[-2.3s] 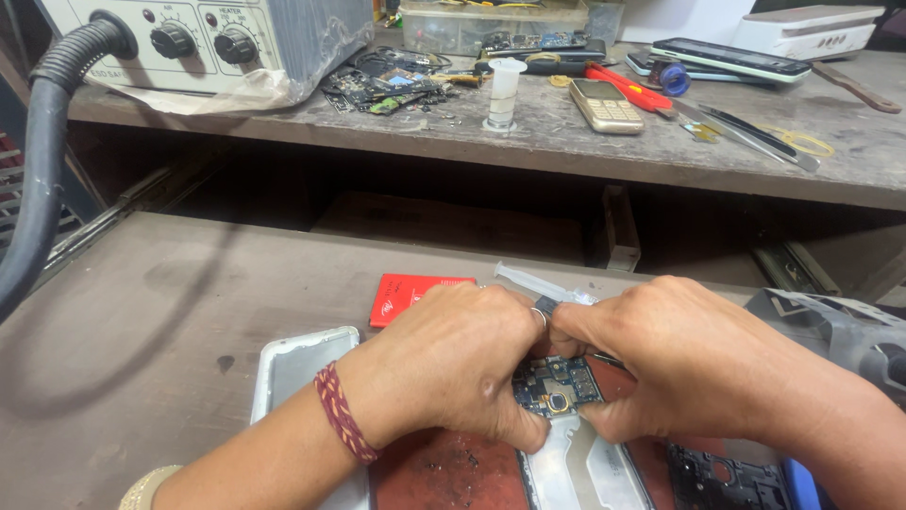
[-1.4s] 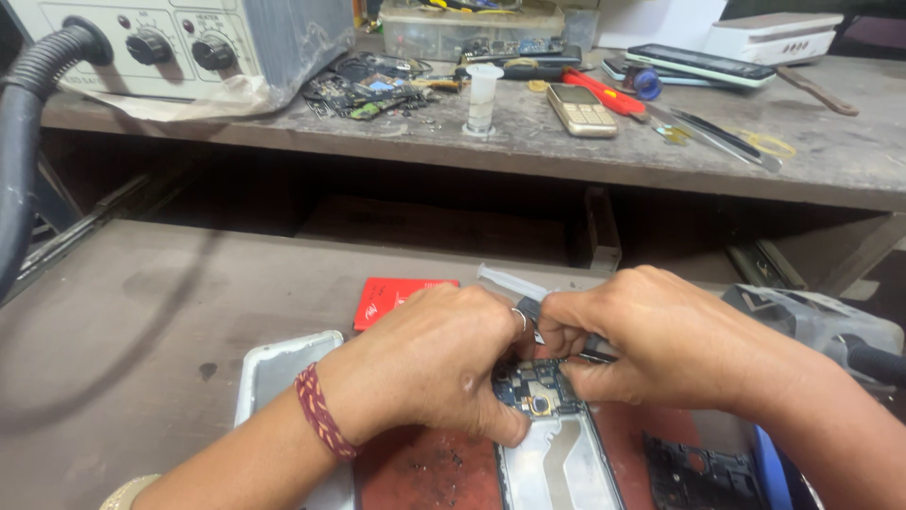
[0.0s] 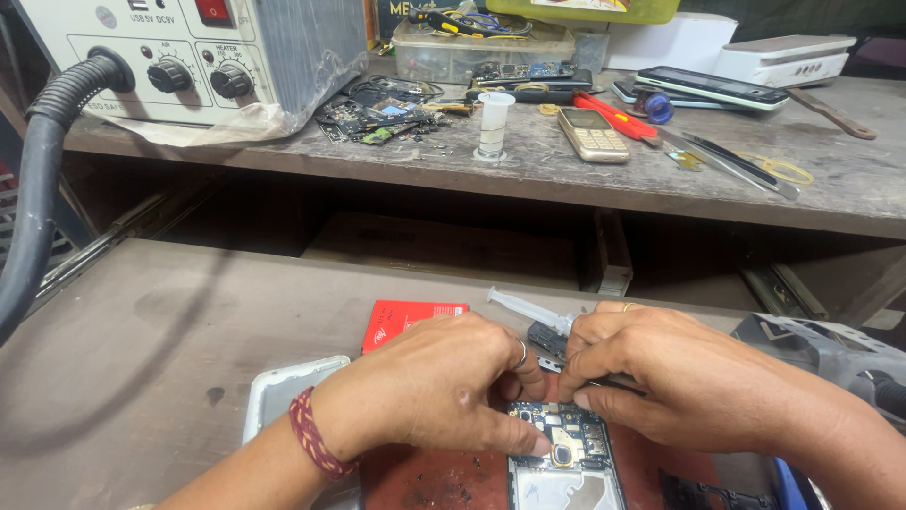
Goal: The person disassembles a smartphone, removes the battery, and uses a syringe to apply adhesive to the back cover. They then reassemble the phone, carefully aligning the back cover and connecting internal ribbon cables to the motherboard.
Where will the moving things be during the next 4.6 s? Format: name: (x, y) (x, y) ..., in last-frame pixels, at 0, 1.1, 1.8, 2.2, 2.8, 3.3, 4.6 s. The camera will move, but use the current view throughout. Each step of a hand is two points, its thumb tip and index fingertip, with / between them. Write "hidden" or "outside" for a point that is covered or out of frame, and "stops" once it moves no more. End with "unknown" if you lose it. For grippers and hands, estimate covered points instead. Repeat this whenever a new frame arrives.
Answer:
opened smartphone with exposed motherboard: (563, 476) (570, 466) (496, 379) (507, 398) (549, 399) (538, 414) (516, 409)
left hand: (537, 455)/(506, 399) (568, 400)/(566, 388) (529, 321)/(539, 305) (551, 357)/(563, 323) (549, 344)/(567, 332) (555, 378)/(573, 339) (526, 383)/(562, 363)
right hand: (592, 414)/(567, 405) (580, 415)/(574, 399) (595, 325)/(582, 336) (586, 345)/(568, 320) (619, 349)/(608, 334) (603, 362)/(588, 344) (601, 343)/(584, 333)

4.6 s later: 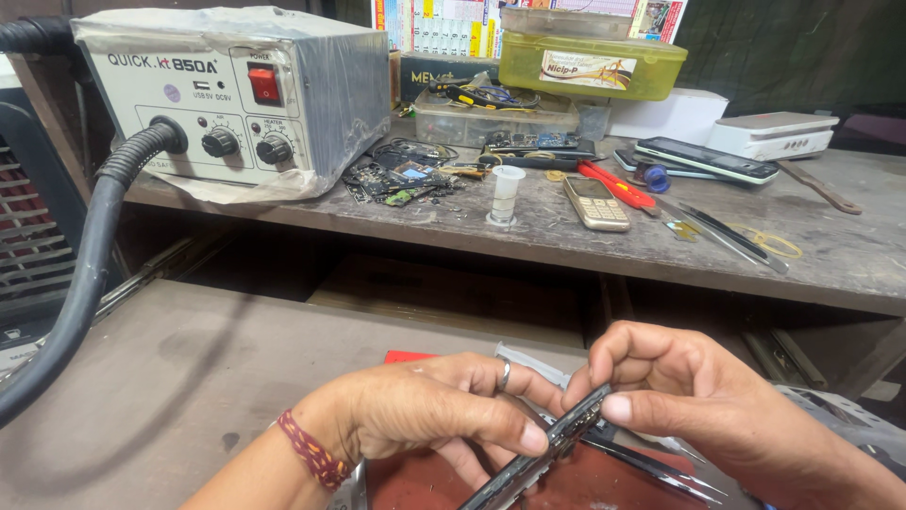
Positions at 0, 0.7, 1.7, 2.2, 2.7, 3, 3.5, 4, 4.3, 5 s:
opened smartphone with exposed motherboard: (524, 469) (507, 474) (506, 474) (518, 473) (522, 484) (517, 487) (512, 488) (506, 487) stops
left hand: (535, 443)/(570, 423) (526, 440)/(566, 434) (524, 429)/(573, 425) (521, 404)/(559, 413) (521, 416)/(547, 437) (528, 420)/(555, 436) (520, 420)/(548, 433) (519, 416)/(544, 435) (525, 420)/(550, 436) (526, 421)/(543, 442)
right hand: (606, 406)/(591, 395) (607, 404)/(588, 396) (601, 392)/(590, 377) (607, 386)/(587, 374) (594, 399)/(578, 381) (597, 407)/(582, 384) (594, 408)/(578, 387) (592, 410)/(578, 387) (590, 415)/(576, 390) (596, 420)/(582, 397)

